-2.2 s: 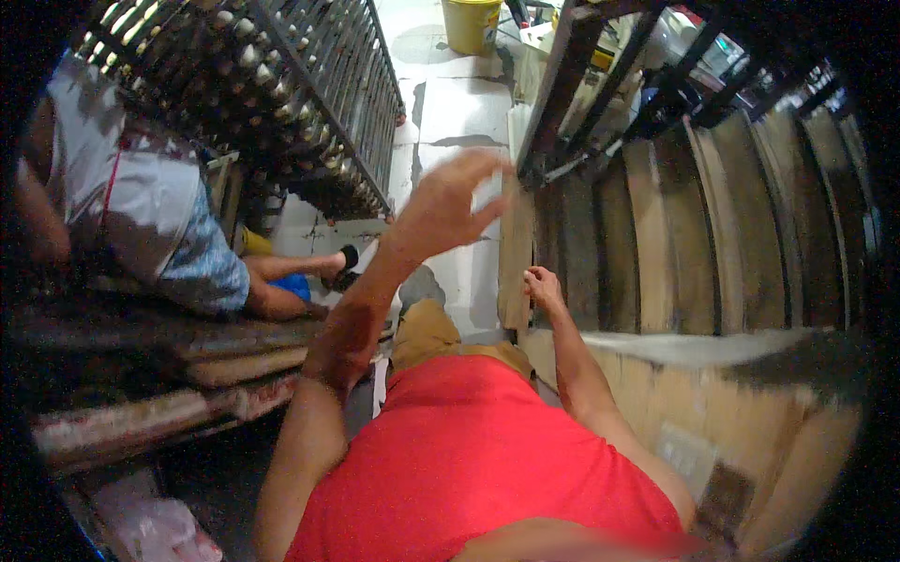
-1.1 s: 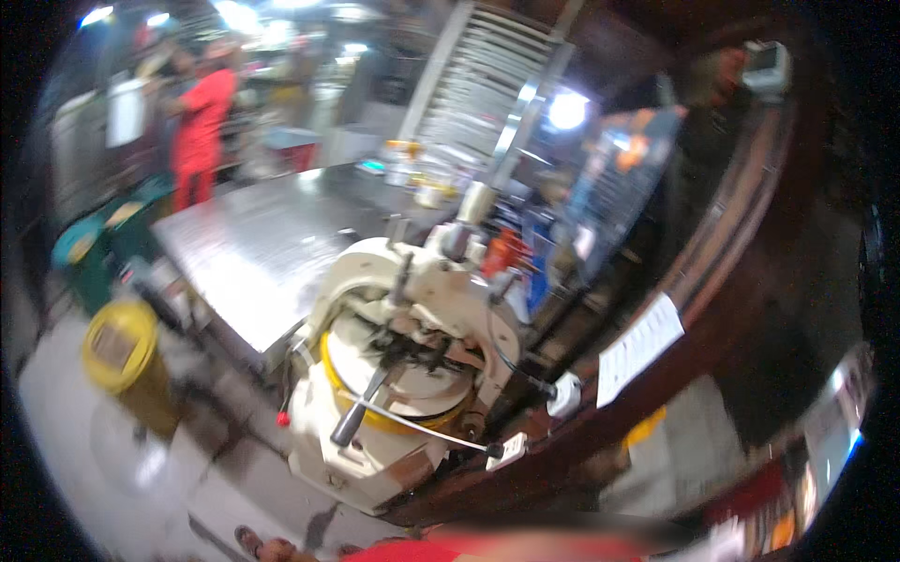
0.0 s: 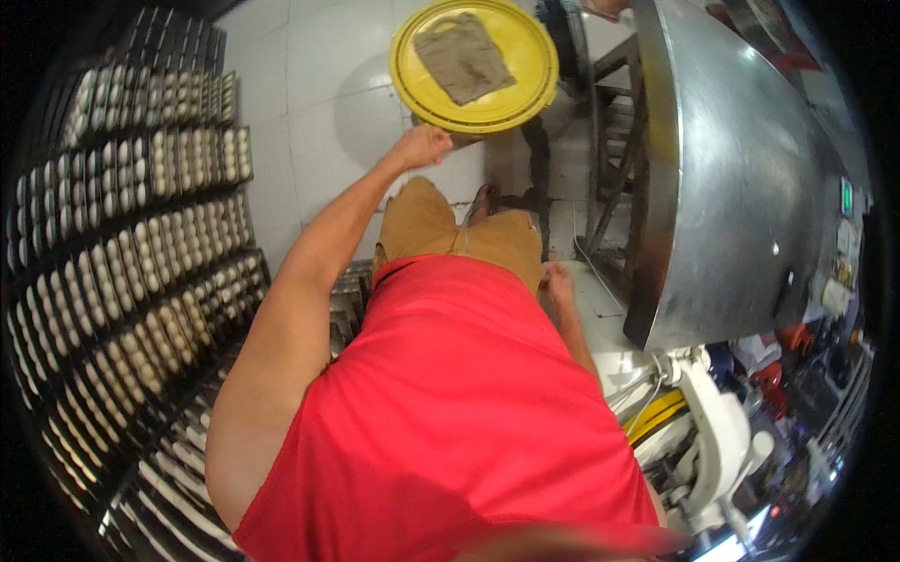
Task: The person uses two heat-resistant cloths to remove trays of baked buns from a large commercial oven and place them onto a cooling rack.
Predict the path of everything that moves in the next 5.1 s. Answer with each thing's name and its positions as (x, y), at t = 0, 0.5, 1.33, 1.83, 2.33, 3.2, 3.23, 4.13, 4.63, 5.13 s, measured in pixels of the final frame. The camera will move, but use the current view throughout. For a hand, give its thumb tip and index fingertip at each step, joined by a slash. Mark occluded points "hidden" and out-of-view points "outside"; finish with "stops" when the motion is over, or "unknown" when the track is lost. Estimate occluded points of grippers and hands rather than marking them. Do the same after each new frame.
grey-brown cloth: (463, 58) (467, 69) outside (250, 25) outside outside outside hidden (161, 9) (198, 43)
left hand: (450, 144)/(446, 143) (467, 55)/(454, 36) outside (265, 10)/(277, 12) outside outside outside unknown
right hand: (548, 264)/(541, 266) (519, 261)/(523, 264) outside (229, 6)/(237, 9) outside outside outside unknown

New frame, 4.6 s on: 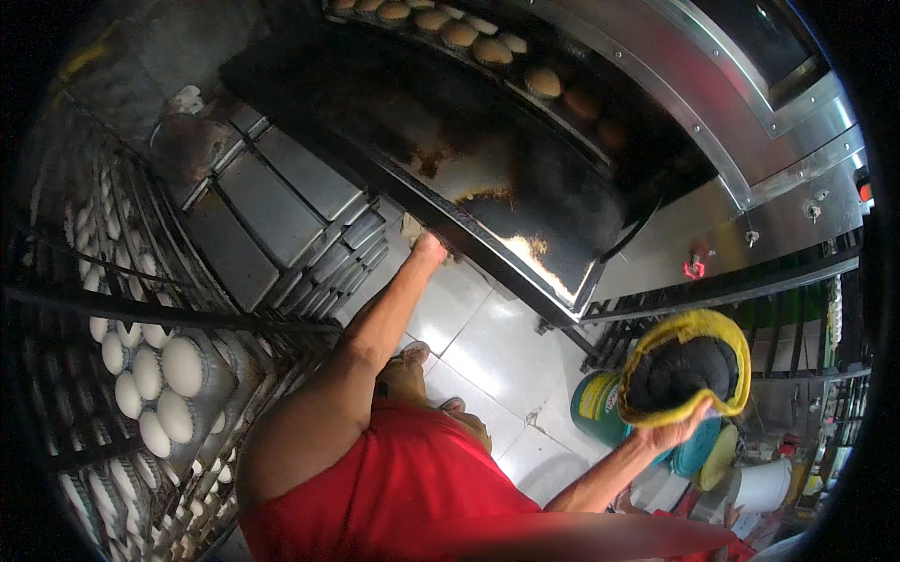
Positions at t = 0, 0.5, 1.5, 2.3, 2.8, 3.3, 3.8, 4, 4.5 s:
grey-brown cloth: (415, 229) (384, 320) (366, 522) (336, 483) (359, 457) (359, 456) (344, 462) (346, 489) (335, 507)
yellow round pot holder: (685, 368) (549, 272) (559, 263) (564, 266) (735, 219) (801, 194) (533, 259) (537, 249) (530, 257)
steel oven door: (429, 169) (444, 170) (481, 166) (435, 145) stops
left hand: (434, 209)/(447, 204) (375, 336)/(376, 330) (361, 518)/(355, 517) (345, 486)/(339, 483) (372, 458)/(366, 456) (369, 465)/(363, 463) (349, 477)/(345, 476) (347, 496)/(344, 495) (344, 497)/(341, 497)
right hand: (707, 399)/(705, 369) (522, 289)/(549, 232) (538, 272)/(547, 225) (581, 273)/(583, 256) (767, 237)/(762, 215) (816, 192)/(800, 167) (508, 275)/(527, 218) (510, 260)/(535, 208) (510, 267)/(522, 224)

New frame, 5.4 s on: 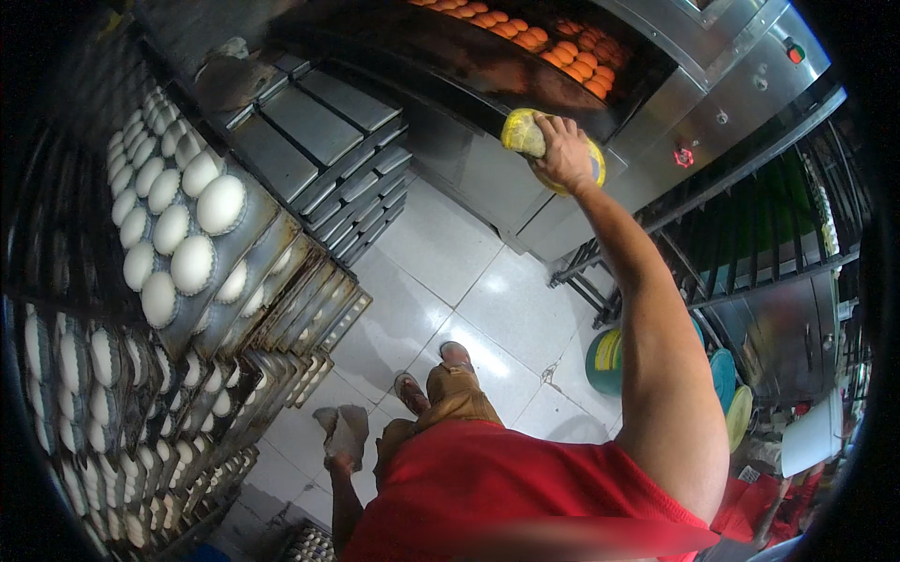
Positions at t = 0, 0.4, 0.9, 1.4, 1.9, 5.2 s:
grey-brown cloth: (343, 431) (346, 391) (388, 344) (423, 269) (444, 245) (502, 45)
yellow round pot holder: (551, 149) (542, 142) (548, 148) (534, 139) (538, 150) hidden
left hand: (353, 450)/(349, 449) (360, 407)/(358, 406) (377, 353)/(389, 347) (399, 260)/(423, 252) (425, 213)/(460, 209) (518, 43)/(522, 43)

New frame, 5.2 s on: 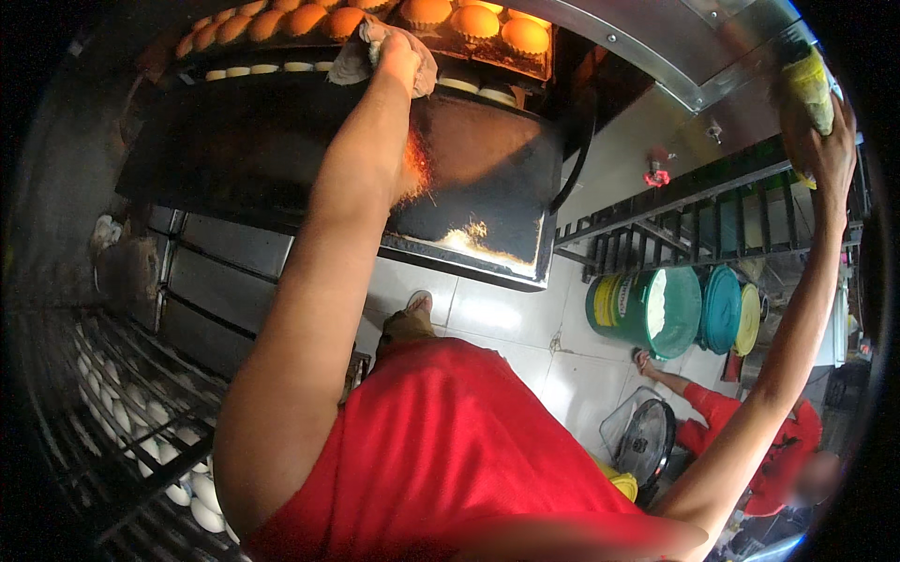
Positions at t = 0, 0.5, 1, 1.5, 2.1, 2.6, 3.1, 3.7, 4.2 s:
grey-brown cloth: (377, 56) (373, 60) (322, 107) (306, 283) (390, 468) (509, 432) (539, 383) (559, 310) (582, 255)
yellow round pot holder: hidden (698, 165) (523, 147) (556, 259) (621, 433) (637, 441) (641, 394) (646, 334) (621, 370)
dark worn tray of buns: (471, 31) (462, 32) (445, 52) (450, 161) (566, 428) (639, 396) (649, 333) (651, 273) (665, 232)
left hand: (396, 45)/(401, 41) (391, 40)/(395, 36) (333, 73)/(339, 69) (320, 238)/(326, 214) (385, 465)/(393, 446) (501, 425)/(513, 420) (542, 384)/(544, 373) (559, 305)/(563, 299) (587, 240)/(589, 236)

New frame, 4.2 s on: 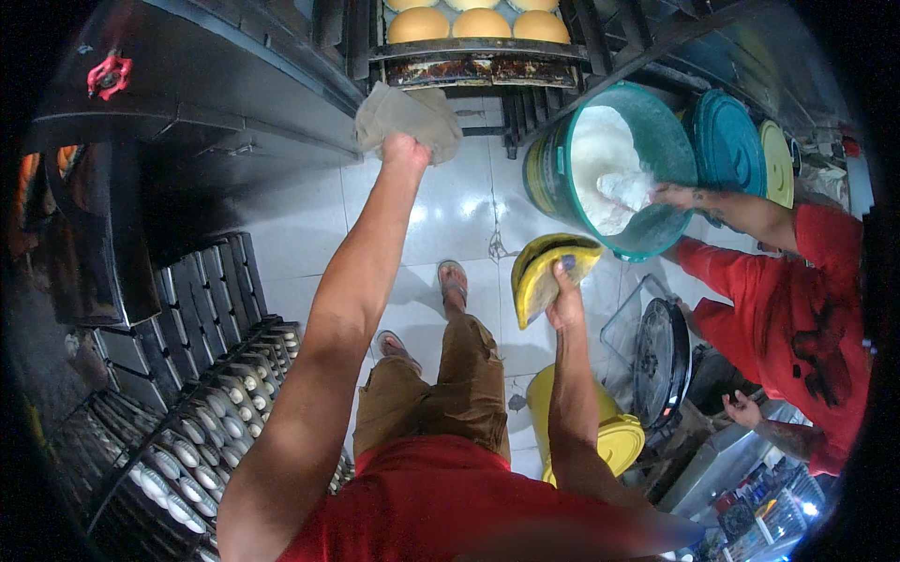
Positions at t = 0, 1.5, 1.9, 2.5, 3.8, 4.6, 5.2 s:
grey-brown cloth: (406, 119) (55, 162) (50, 236) (113, 381) (437, 373) (454, 326) (440, 205)
yellow round pot holder: (551, 274) (46, 180) (52, 166) (93, 299) (593, 354) (603, 289) (621, 247)
light silver tray of buns: hidden (78, 123) hidden hidden (427, 335) (483, 231) (475, 77)
left hand: (399, 96)/(408, 88) (48, 152)/(50, 147) (35, 229)/(37, 217) (94, 387)/(88, 356) (422, 365)/(431, 348) (450, 318)/(453, 294) (431, 190)/(436, 173)
right hand: (560, 264)/(551, 254) (36, 179)/(49, 169) (40, 160)/(43, 156) (85, 312)/(84, 277) (580, 359)/(585, 331) (595, 291)/(594, 269) (620, 252)/(620, 232)

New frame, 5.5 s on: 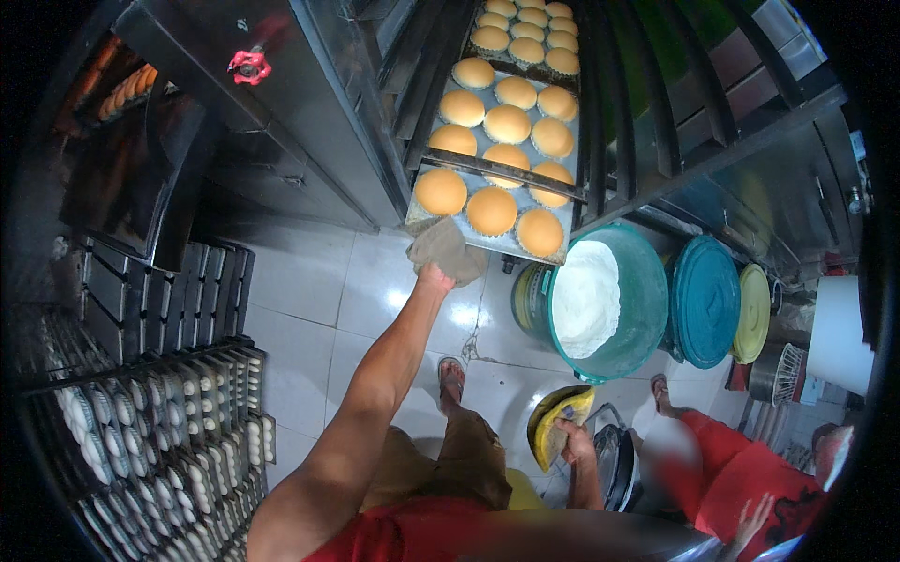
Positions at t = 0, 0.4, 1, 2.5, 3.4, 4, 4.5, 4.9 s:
grey-brown cloth: (444, 249) (439, 284) (164, 322) (107, 119) (64, 268) (108, 425) (242, 456) (343, 418)
yellow round pot holder: (558, 424) (515, 397) (137, 193) (104, 116) (128, 153) (170, 386) (440, 544) (551, 470)
light silver tray of buns: (503, 157) (486, 151) stops
dark tray of buns: hidden hidden (38, 172) (96, 102) (59, 190) (62, 342) (244, 428) (449, 351)
left hand: (441, 235)/(446, 228) (420, 278)/(428, 275) (146, 325)/(158, 298) (103, 107)/(108, 98) (50, 253)/(56, 235) (112, 413)/(104, 389) (237, 453)/(252, 446) (343, 409)/(358, 407)
right hand: (558, 421)/(560, 410) (514, 402)/(515, 382) (138, 219)/(131, 164) (99, 102)/(101, 106) (117, 141)/(120, 137) (151, 380)/(161, 347) (427, 549)/(444, 515) (547, 467)/(558, 445)

